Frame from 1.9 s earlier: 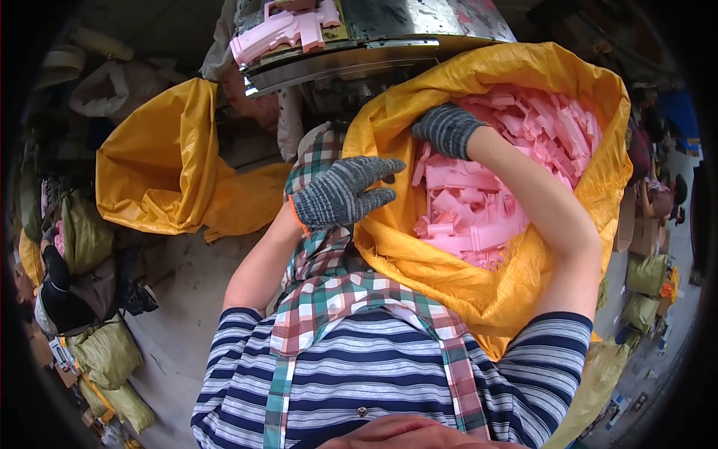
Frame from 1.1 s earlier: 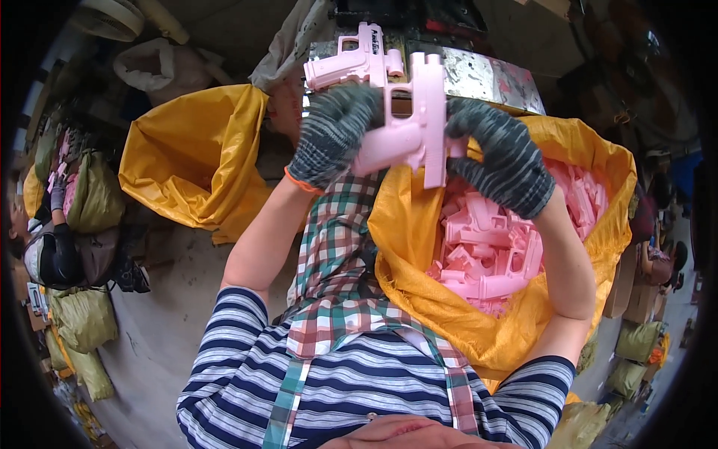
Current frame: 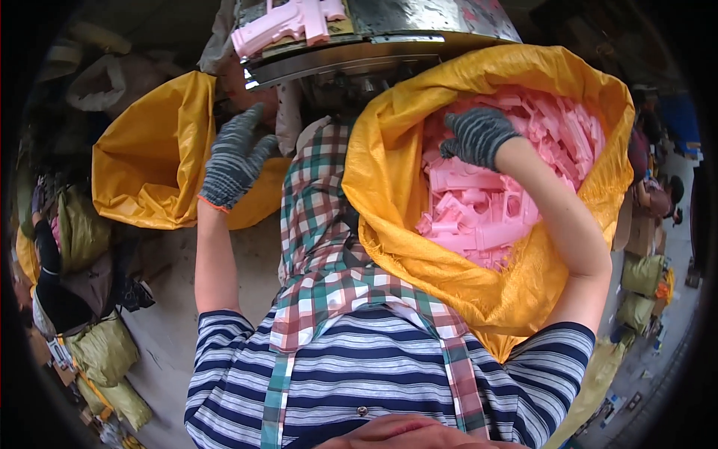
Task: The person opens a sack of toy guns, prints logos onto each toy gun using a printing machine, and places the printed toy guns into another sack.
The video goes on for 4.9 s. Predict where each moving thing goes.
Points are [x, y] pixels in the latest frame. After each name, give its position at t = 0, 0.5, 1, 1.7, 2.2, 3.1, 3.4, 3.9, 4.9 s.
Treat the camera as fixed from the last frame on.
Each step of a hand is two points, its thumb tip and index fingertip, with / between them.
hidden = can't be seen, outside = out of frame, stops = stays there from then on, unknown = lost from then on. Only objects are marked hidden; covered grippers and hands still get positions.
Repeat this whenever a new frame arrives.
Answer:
pink toy gun: hidden [384, 142] [347, 89] [340, 36] [289, 22] [289, 22] [289, 22] [291, 10] hidden
pink toy gun: hidden hidden hidden hidden hidden [400, 125] [372, 86] [340, 43] [283, 25]
left hand: [270, 140]/[261, 109] [391, 163]/[388, 121] [303, 99]/[310, 83] [263, 55]/[249, 28] [205, 146]/[179, 124] [365, 139]/[364, 115] [313, 112]/[306, 86] [282, 52]/[263, 16] [323, 156]/[322, 124]
right hand: [449, 151]/[452, 125] [389, 163]/[367, 106] [406, 148]/[397, 91] [398, 67]/[390, 14] [378, 59]/[368, 38] [429, 93]/[404, 60] [431, 117]/[423, 79] [400, 75]/[397, 23] [454, 173]/[446, 157]

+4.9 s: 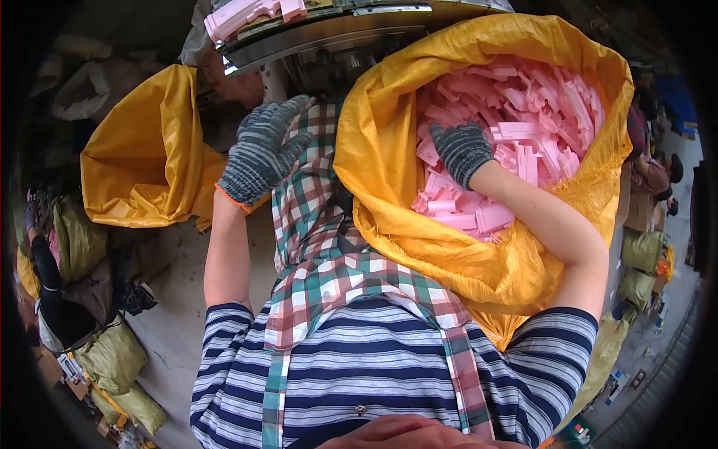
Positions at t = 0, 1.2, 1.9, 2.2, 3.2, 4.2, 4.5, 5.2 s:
pink toy gun: hidden hidden hidden hidden [357, 20] [250, 4] stops
left hand: [306, 137]/[304, 103] [430, 162]/[443, 154] [374, 117]/[379, 109] [421, 176]/[445, 162] [226, 12]/outside [243, 137]/[232, 110] [308, 164]/[308, 133] [397, 152]/[393, 127]
right hand: [447, 147]/[438, 131] [461, 143]/[454, 127] [458, 137]/[447, 108] [464, 132]/[458, 106] [433, 74]/[430, 13] [432, 135]/[419, 120] [447, 142]/[437, 132] [410, 132]/[396, 109]

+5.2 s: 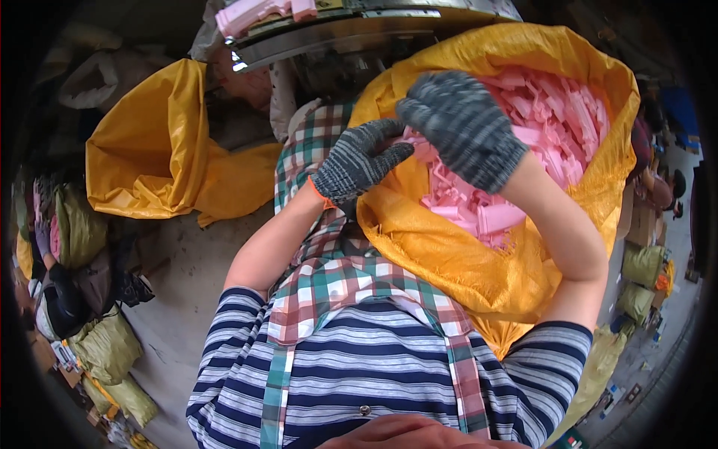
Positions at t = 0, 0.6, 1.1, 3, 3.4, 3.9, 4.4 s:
pink toy gun: [267, 11] [267, 11] [143, 90] hidden hidden hidden hidden
pink toy gun: [417, 144] [396, 35] [301, 5] outside [142, 139] hidden hidden
pink toy gun: hidden hidden hidden [341, 8] outside [274, 11] [274, 11]
left hand: [406, 157]/[403, 133] [265, 2]/outside [167, 109]/[127, 103] [273, 10]/outside [154, 137]/[111, 135] [282, 153]/[283, 118] [349, 141]/[348, 109]
right hand: [419, 138]/[407, 114] [444, 74]/[444, 33] [350, 17]/outside [412, 55]/[412, 7] [340, 3]/outside [442, 237]/[432, 220] [405, 127]/[383, 99]

